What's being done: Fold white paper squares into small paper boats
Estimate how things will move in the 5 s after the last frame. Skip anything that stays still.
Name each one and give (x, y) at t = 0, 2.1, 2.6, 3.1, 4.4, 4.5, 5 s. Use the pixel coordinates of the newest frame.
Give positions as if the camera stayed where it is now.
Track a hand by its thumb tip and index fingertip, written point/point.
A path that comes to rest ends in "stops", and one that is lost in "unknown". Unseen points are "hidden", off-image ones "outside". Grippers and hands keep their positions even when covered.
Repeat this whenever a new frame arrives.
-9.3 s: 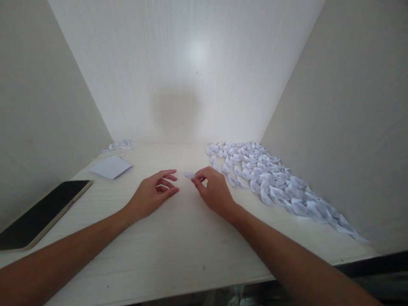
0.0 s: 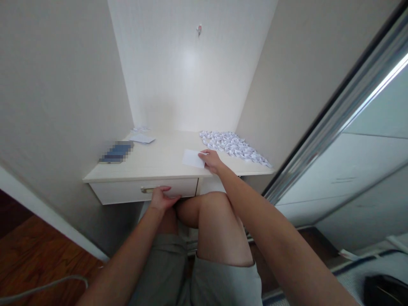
white paper square: (194, 158) (188, 148) (191, 144) (190, 143) (180, 137) stops
right hand: (198, 154)/(198, 154) (190, 142)/(195, 147) (193, 136)/(195, 141) (192, 137)/(192, 141) (185, 136)/(185, 138) (183, 136)/(184, 140) (183, 136)/(185, 141)

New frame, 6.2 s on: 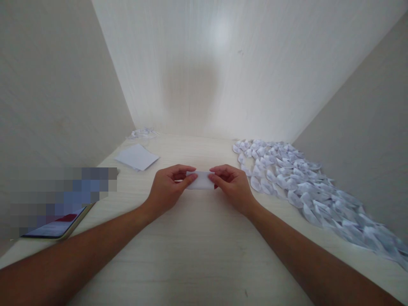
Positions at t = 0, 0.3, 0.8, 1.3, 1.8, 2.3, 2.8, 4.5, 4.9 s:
white paper square: (201, 180) (201, 180) (202, 183) (201, 193) (203, 185) (202, 183) (204, 182) hidden (193, 182)
left hand: (198, 176)/(196, 171) (199, 176)/(196, 172) (199, 177)/(196, 176) (203, 189)/(201, 186) (203, 179)/(199, 180) (203, 178)/(197, 179) (204, 179)/(203, 180) unknown
right hand: (207, 176)/(209, 172) (208, 176)/(208, 171) (206, 177)/(208, 172) (204, 183)/(204, 174) (203, 181)/(207, 173) (209, 175)/(207, 166) (207, 177)/(203, 169) (204, 187)/(202, 190) (207, 185)/(198, 180)

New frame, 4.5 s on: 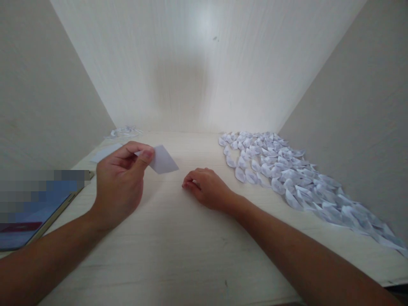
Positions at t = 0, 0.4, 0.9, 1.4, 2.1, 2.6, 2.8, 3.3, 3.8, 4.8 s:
white paper square: hidden (171, 176) (181, 162) (179, 160) (179, 165) (179, 167) (180, 167) (180, 170) (182, 177) (183, 173)
right hand: (186, 181)/(185, 184) (186, 178)/(176, 174) (193, 166)/(186, 165) (187, 168)/(185, 171) (183, 170)/(193, 161) (184, 167)/(187, 170) (185, 166)/(187, 170) (185, 167)/(188, 173) (184, 170)/(187, 177) (186, 169)/(189, 179)

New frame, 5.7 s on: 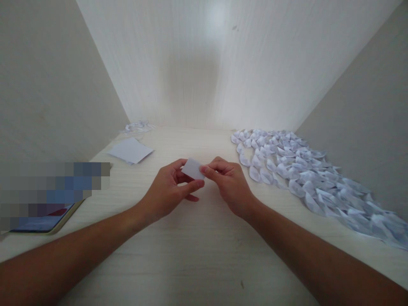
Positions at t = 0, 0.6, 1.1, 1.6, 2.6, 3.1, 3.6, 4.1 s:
white paper square: (194, 170) (197, 168) (192, 169) (193, 166) (199, 170) (200, 172) (191, 188) (189, 186)
left hand: (207, 183)/(200, 169) (202, 176)/(195, 162) (207, 182)/(200, 186) (197, 168)/(192, 183) (202, 177)/(199, 170) (198, 170)/(196, 166) (188, 180)/(189, 175) (190, 180)/(190, 172)
right hand: (199, 166)/(198, 176) (203, 164)/(205, 173) (198, 168)/(203, 179) (194, 173)/(204, 183) (201, 171)/(200, 165) (206, 166)/(204, 161) (200, 185)/(196, 184) (197, 188)/(195, 189)

